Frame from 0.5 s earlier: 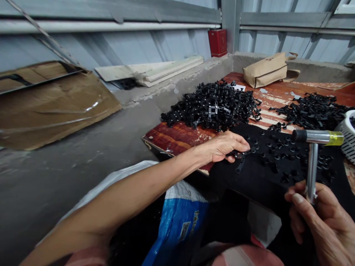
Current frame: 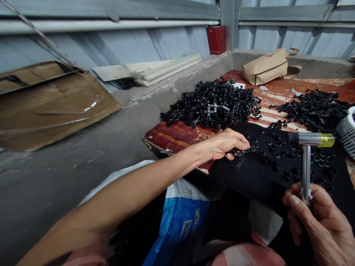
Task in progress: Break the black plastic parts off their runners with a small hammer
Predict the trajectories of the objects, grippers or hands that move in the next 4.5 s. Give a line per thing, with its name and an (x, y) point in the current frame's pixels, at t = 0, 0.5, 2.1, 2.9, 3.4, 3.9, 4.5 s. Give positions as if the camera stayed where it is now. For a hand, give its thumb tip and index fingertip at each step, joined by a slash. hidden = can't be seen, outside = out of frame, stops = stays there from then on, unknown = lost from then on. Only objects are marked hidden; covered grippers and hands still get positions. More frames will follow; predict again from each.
small hammer with yellow and black tips: (306, 186) (289, 172) (274, 158) (275, 158) (281, 159) (287, 160) (301, 167)
black plastic runner with parts: (239, 156) (239, 157) (252, 165) (250, 161) (247, 159) (246, 159) (238, 150)
left hand: (249, 149)/(248, 149) (246, 150)/(247, 151) (250, 151)/(244, 161) (252, 150)/(239, 158) (251, 151)/(235, 153) stops
right hand: (291, 198)/(290, 190) (288, 192)/(287, 162) (289, 185)/(274, 157) (284, 186)/(276, 167) (285, 183)/(281, 159) (292, 186)/(285, 156) (296, 189)/(290, 165)

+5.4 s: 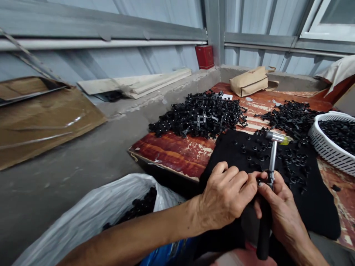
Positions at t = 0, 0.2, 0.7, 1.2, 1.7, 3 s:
small hammer with yellow and black tips: (271, 177) (270, 177) (269, 178) (301, 189) (298, 192) (272, 169)
black plastic runner with parts: (260, 182) (259, 181) (254, 183) (229, 169) stops
left hand: (253, 186)/(256, 178) (252, 187)/(253, 182) (247, 178)/(244, 184) (241, 153)/(238, 158) stops
right hand: (258, 180)/(259, 178) (257, 181)/(259, 178) (257, 181)/(260, 178) (286, 196)/(288, 191) (283, 197)/(286, 194) (282, 196)/(279, 167)

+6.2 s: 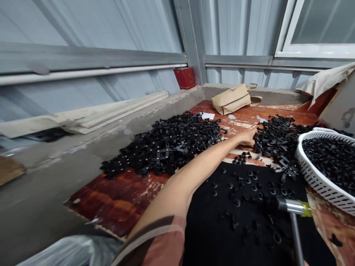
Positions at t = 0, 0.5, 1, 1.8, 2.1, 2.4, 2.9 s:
black plastic runner with parts: hidden hidden (246, 213) outside outside outside outside
left hand: (250, 144)/(258, 136) (255, 152)/(263, 143) (264, 217)/(258, 198) outside outside outside outside

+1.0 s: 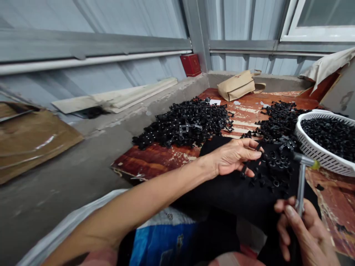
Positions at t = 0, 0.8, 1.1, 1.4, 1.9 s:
small hammer with yellow and black tips: hidden (270, 209) (257, 207) (249, 206) (246, 200)
black plastic runner with parts: (252, 159) (245, 214) (231, 217) (229, 217) (217, 208)
left hand: (265, 158)/(261, 151) (233, 211)/(234, 197) (245, 225)/(241, 219) (239, 222)/(231, 216) (227, 205)/(223, 203)

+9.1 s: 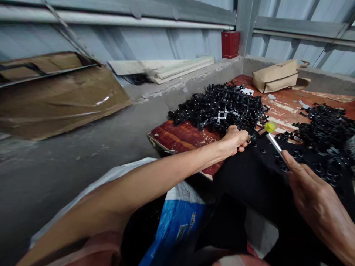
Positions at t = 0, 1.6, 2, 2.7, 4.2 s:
small hammer with yellow and black tips: (281, 154) hidden hidden (304, 176) hidden
black plastic runner with parts: (251, 138) (254, 155) (254, 156) (254, 158) (270, 176)
left hand: (250, 139)/(249, 136) (259, 148)/(255, 154) (258, 148)/(254, 154) (257, 149)/(255, 155) (270, 168)/(265, 172)

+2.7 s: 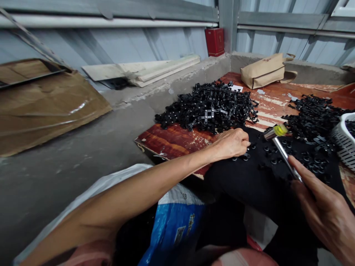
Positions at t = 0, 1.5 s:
black plastic runner with parts: (244, 153) (258, 169)
left hand: (246, 144)/(245, 150) (257, 161)/(254, 166)

